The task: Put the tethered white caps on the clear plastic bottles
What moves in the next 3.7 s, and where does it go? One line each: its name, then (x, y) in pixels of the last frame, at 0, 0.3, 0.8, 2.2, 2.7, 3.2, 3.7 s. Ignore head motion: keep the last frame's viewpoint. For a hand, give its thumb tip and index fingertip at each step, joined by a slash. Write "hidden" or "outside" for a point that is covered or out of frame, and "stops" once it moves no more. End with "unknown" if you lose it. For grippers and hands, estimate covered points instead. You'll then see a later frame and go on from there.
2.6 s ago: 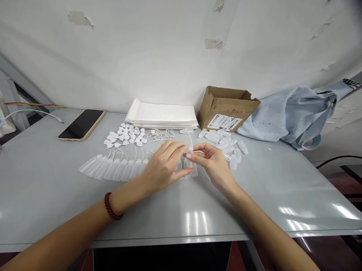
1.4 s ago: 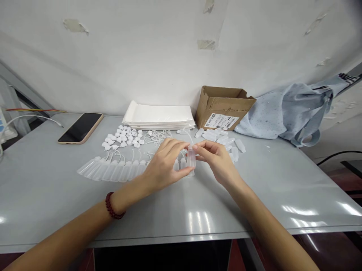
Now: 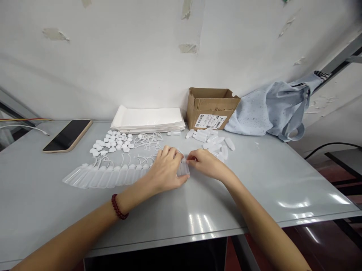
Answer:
left hand: (187, 175)/(183, 161) (187, 176)/(183, 161) (188, 176)/(183, 159) (189, 175)/(184, 155) (190, 174)/(184, 154) (190, 173)/(184, 154) (182, 154)/(179, 151)
right hand: (190, 162)/(188, 167) (190, 161)/(188, 166) (192, 161)/(189, 166) (188, 161)/(188, 157) stops

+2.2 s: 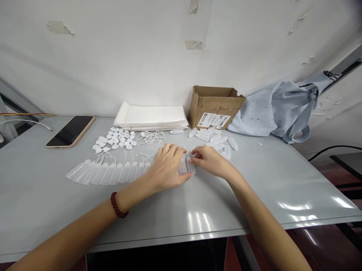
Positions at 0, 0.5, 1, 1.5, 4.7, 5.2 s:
left hand: (192, 174)/(187, 154) (192, 173)/(187, 153) (193, 172)/(187, 152) (185, 153)/(182, 150) unknown

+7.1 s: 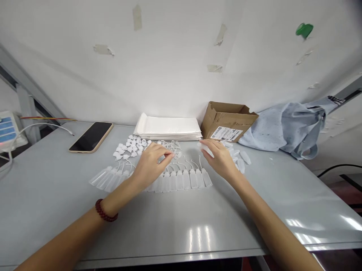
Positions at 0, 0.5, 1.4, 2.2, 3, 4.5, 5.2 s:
clear plastic bottle: (205, 149) (189, 158) (189, 161) (189, 161) (192, 165) (216, 158) (219, 174)
tethered white cap: (172, 154) (178, 159) (181, 161) (185, 156) (192, 157) (212, 151) (213, 167)
left hand: (172, 154)/(173, 158) (177, 159)/(177, 164) (181, 160)/(180, 167) (183, 164)/(187, 159) (191, 176)/(194, 156) (212, 172)/(210, 157) (213, 188)/(215, 184)
right hand: (203, 148)/(198, 141) (195, 162)/(187, 153) (193, 164)/(184, 157) (187, 168)/(186, 152) (188, 167)/(193, 161) (215, 153)/(216, 155) (215, 171)/(216, 174)

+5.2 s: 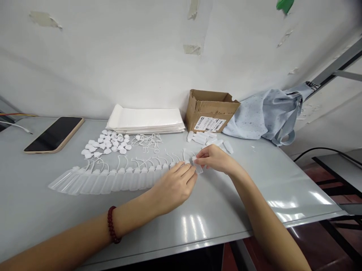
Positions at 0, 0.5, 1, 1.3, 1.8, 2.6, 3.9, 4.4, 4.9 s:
left hand: (192, 181)/(195, 176) (189, 182)/(193, 177) (188, 184)/(195, 178) (191, 184)/(196, 180) (192, 187)/(194, 188) (192, 188)/(195, 190) (196, 213)/(203, 214) unknown
right hand: (196, 163)/(197, 166) (192, 164)/(194, 168) (191, 164)/(192, 168) (191, 165)/(192, 169) (193, 163)/(194, 167) (191, 164)/(192, 168) (194, 161)/(194, 165) (204, 146)/(205, 150) (210, 153)/(212, 152)

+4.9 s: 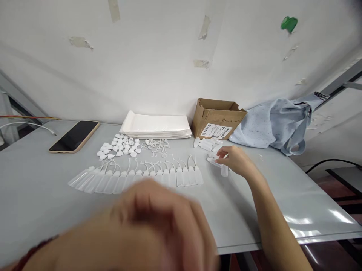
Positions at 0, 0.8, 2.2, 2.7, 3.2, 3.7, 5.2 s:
clear plastic bottle: (214, 161) (210, 154) (185, 167) (184, 169) (184, 171) (183, 172) (209, 173)
tethered white cap: hidden (167, 147) (179, 162) (182, 164) (185, 162) (184, 161) (207, 164)
right hand: (217, 160)/(218, 159) (210, 156)/(209, 153) (181, 171)/(177, 159) (182, 171)/(181, 162) (181, 171)/(185, 163) (182, 170)/(186, 165) (215, 165)/(212, 175)

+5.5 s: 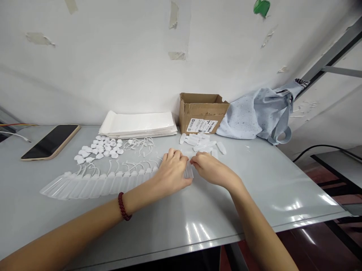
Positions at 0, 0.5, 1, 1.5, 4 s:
left hand: (190, 177)/(187, 165) (188, 177)/(185, 167) (189, 178)/(185, 167) (190, 179)/(185, 168) (141, 155)/(149, 153)
right hand: (197, 163)/(196, 173) (195, 166)/(196, 173) (196, 166)/(195, 174) (197, 165)/(196, 173) (202, 143)/(198, 143)

